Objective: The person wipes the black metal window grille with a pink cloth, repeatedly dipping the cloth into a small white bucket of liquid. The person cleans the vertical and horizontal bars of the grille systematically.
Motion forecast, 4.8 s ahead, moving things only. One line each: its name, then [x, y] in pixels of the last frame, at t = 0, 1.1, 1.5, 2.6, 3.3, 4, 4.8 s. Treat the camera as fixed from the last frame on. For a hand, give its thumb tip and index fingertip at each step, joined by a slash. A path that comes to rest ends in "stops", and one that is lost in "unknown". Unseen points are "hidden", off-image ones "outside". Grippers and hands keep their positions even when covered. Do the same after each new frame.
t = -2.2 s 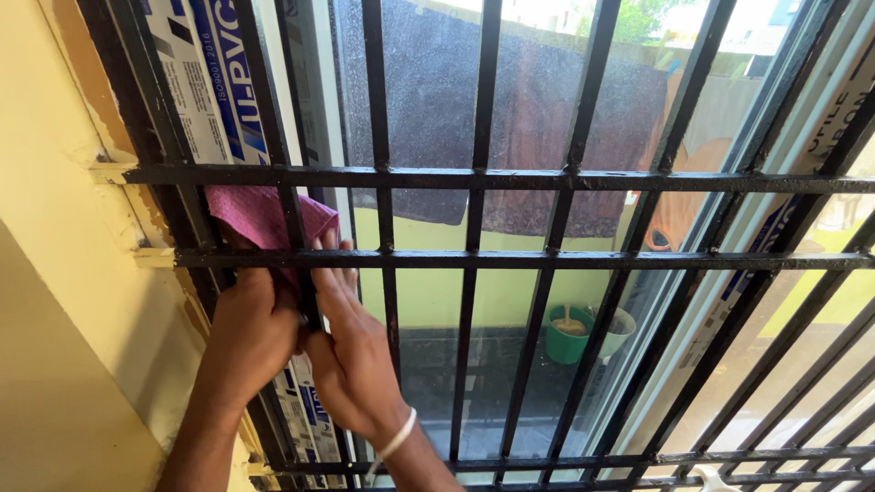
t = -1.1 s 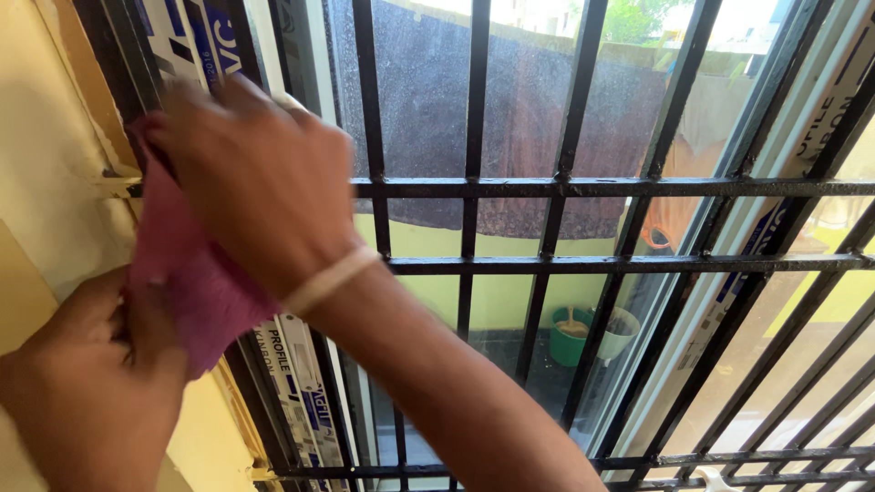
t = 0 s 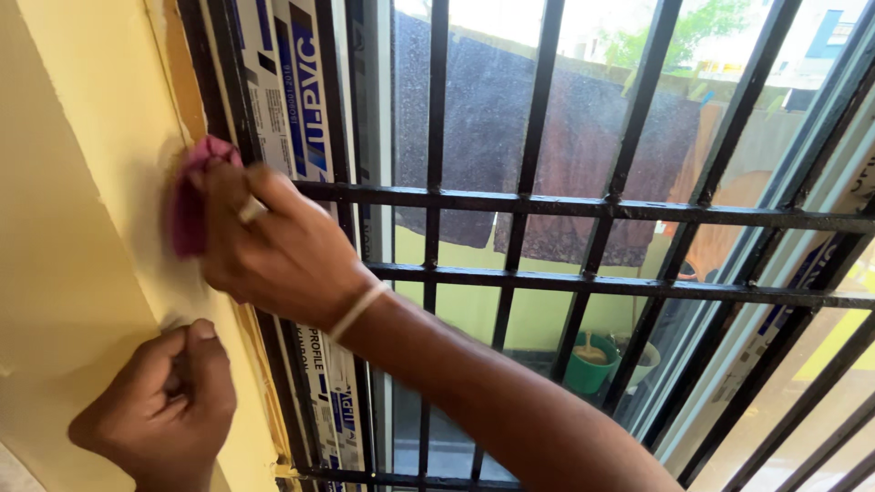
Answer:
pink cloth: [194, 198] [209, 266] [318, 278] [291, 207] [290, 174] [399, 268] [337, 159]
left hand: [196, 323]/[200, 332] [186, 346]/[192, 348] [180, 350]/[193, 353] [238, 190]/[256, 144] [310, 190]/[309, 166] [353, 221]/[377, 176] [308, 195]/[304, 150]
right hand: [240, 213]/[262, 220] [241, 274]/[242, 247] [314, 274]/[320, 257] [301, 198]/[298, 174] [337, 207]/[339, 183] [402, 229]/[410, 195] [348, 198]/[328, 164]

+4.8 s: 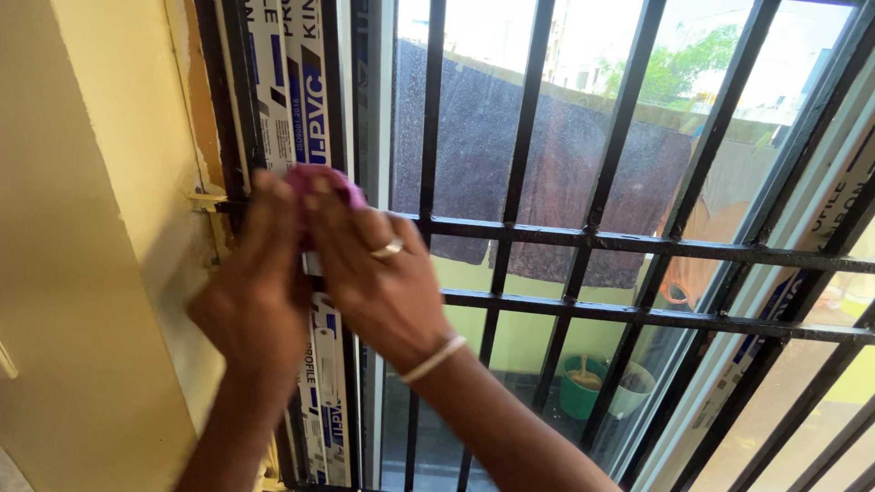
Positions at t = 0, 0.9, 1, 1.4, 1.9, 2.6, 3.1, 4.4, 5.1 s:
pink cloth: [320, 191] [338, 229] [340, 232] [436, 246] [457, 250] [431, 243] [515, 243] [591, 271] [621, 276]
left hand: [293, 223]/[290, 183] [291, 223]/[299, 202] [285, 225]/[297, 209] [280, 221]/[295, 205] [356, 240]/[345, 201] [374, 229]/[387, 208] [385, 234]/[387, 210] [470, 260]/[476, 222] [461, 254]/[476, 223]
right hand: [329, 226]/[311, 196] [355, 235]/[380, 230] [370, 253]/[387, 243] [439, 247]/[451, 217] [462, 245]/[470, 210] [456, 243]/[458, 233] [534, 265]/[529, 239] [576, 286]/[576, 252] [635, 267]/[622, 239]

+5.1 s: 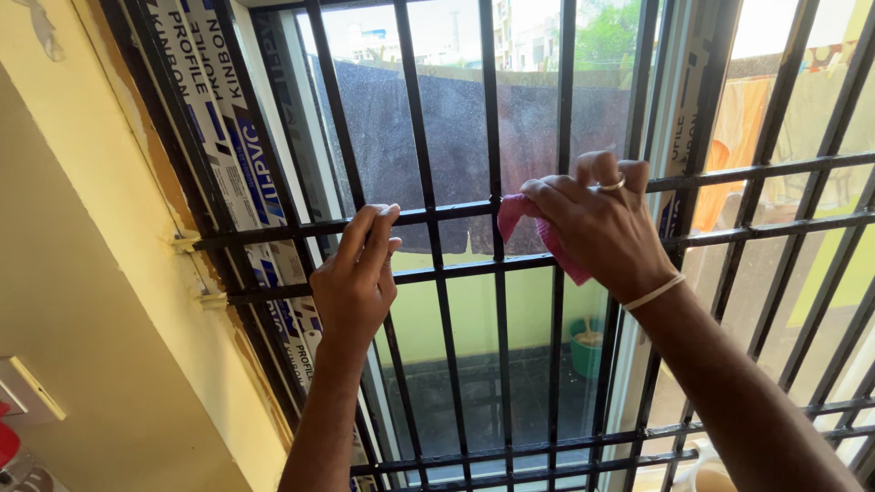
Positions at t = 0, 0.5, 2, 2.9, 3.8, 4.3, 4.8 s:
pink cloth: [530, 223] [512, 218] [661, 213] [657, 209] [634, 260] [652, 253] [648, 245]
right hand: [539, 213]/[524, 194] [510, 211]/[516, 184] [648, 199]/[661, 172] [649, 201]/[659, 200] [635, 274]/[633, 245] [669, 263]/[649, 239] [656, 248]/[649, 232]

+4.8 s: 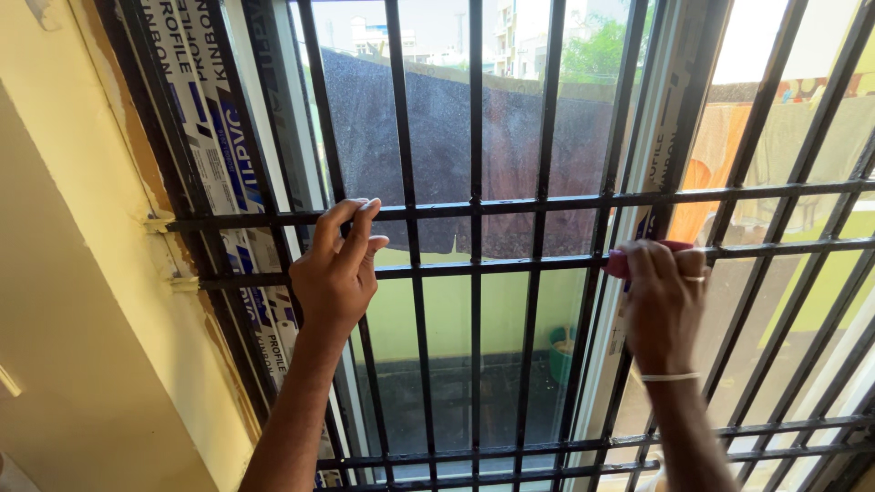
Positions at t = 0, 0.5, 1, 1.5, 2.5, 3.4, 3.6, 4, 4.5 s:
pink cloth: [626, 261] [541, 273] [561, 307] [571, 291] [552, 284] [509, 287] [501, 285] [483, 283] [482, 294]
right hand: [635, 265]/[628, 247] [545, 282]/[545, 245] [551, 262]/[554, 269] [575, 273]/[562, 262] [565, 270]/[581, 247] [505, 243]/[526, 263] [496, 262]/[504, 260] [479, 277]/[480, 252] [483, 280]/[489, 266]

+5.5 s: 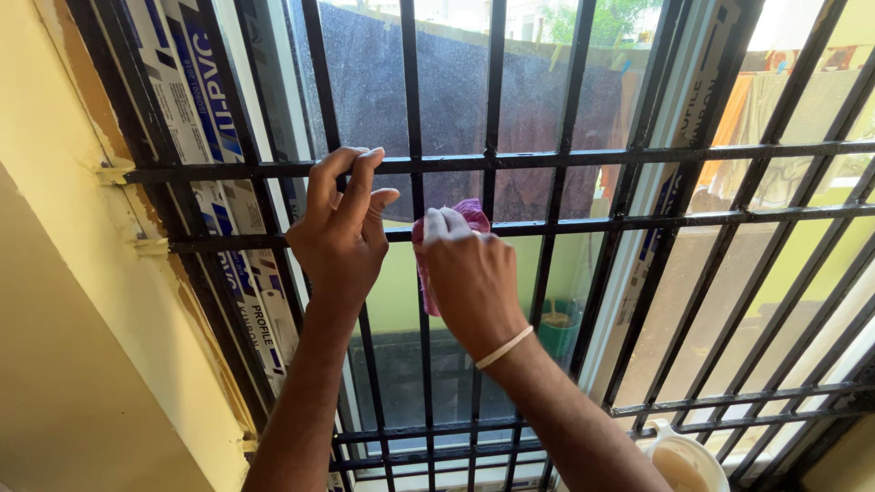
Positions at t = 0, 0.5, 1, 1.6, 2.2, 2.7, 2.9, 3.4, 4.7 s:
pink cloth: [440, 243] [467, 248] [404, 250] [361, 267] [377, 268] [357, 238] [285, 238] [289, 241] [327, 318]
left hand: [394, 184]/[379, 153] [377, 187]/[377, 154] [318, 209]/[349, 159] [294, 240]/[298, 231] [285, 243]/[291, 230] [316, 298]/[299, 281] [277, 291]/[273, 279] [249, 300]/[237, 294] [312, 333]/[294, 317]
right hand: [428, 248]/[438, 225] [474, 257]/[462, 217] [395, 259]/[389, 227] [377, 250]/[377, 229] [409, 255]/[391, 223] [345, 261]/[336, 235] [279, 273]/[273, 226] [303, 269]/[303, 219] [363, 305]/[367, 266]

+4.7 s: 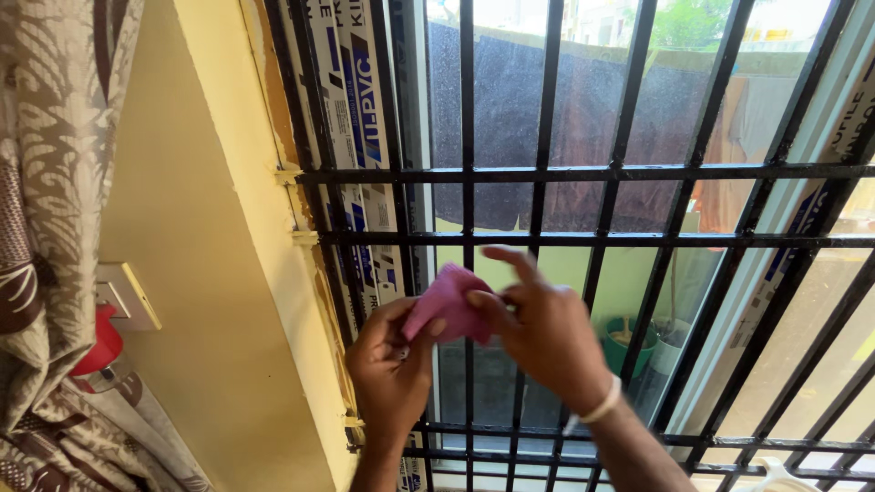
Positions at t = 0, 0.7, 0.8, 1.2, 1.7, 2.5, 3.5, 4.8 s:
pink cloth: [451, 306] [576, 333] [586, 338] [722, 243] [780, 203] [774, 210] [722, 241] [682, 218]
left hand: [440, 318]/[425, 301] [586, 327]/[568, 308] [576, 301]/[567, 300] [612, 264]/[598, 251] [573, 232]/[557, 231] [581, 236]/[564, 227] stops
right hand: [482, 299]/[487, 263] [619, 317]/[597, 315] [651, 306]/[624, 305] [745, 269]/[745, 257] [782, 202]/[793, 208] [749, 199]/[756, 190] [707, 249]/[721, 225] [670, 220]/[684, 238]

